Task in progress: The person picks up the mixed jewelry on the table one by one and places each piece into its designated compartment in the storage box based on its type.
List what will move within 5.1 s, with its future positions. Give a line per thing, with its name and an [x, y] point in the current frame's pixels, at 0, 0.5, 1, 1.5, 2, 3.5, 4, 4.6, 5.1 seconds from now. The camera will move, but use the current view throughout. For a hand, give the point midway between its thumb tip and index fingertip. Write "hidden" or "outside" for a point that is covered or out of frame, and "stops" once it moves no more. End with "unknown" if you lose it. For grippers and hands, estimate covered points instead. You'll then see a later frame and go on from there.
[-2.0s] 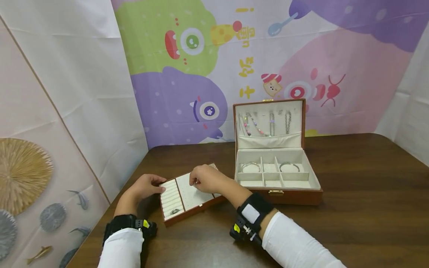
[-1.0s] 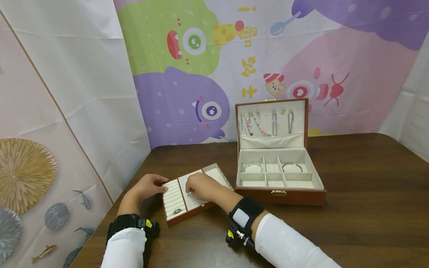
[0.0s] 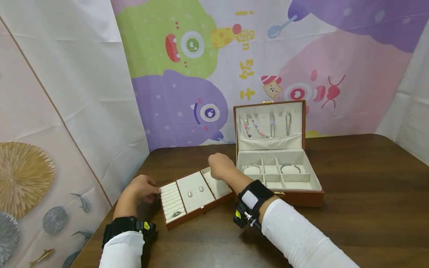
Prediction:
brown jewelry tray with cream lining: [196, 195] [196, 195] [189, 191] [184, 179] [211, 173] [278, 165] [276, 168] [276, 172] [276, 172]
left hand: [160, 187] [163, 194] [156, 188] [150, 173] [172, 166] [235, 155] [235, 156] [234, 160] [235, 160]
right hand: [211, 169] [214, 174] [214, 169] [213, 161] [240, 155] [304, 158] [301, 161] [301, 165] [299, 162]

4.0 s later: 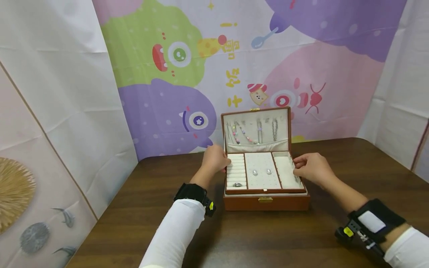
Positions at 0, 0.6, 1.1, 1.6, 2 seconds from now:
left hand: [224, 163] [223, 166] [224, 166] [220, 127] [215, 114]
right hand: [287, 165] [287, 169] [285, 167] [287, 120] [277, 112]

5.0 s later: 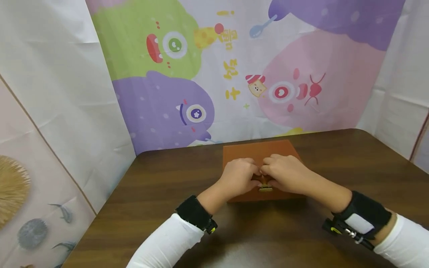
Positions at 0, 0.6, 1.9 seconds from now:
brown leather jewelry box: [264, 171] [263, 171] [247, 168]
left hand: [257, 178] [257, 180] [217, 164]
right hand: [263, 178] [263, 181] [270, 156]

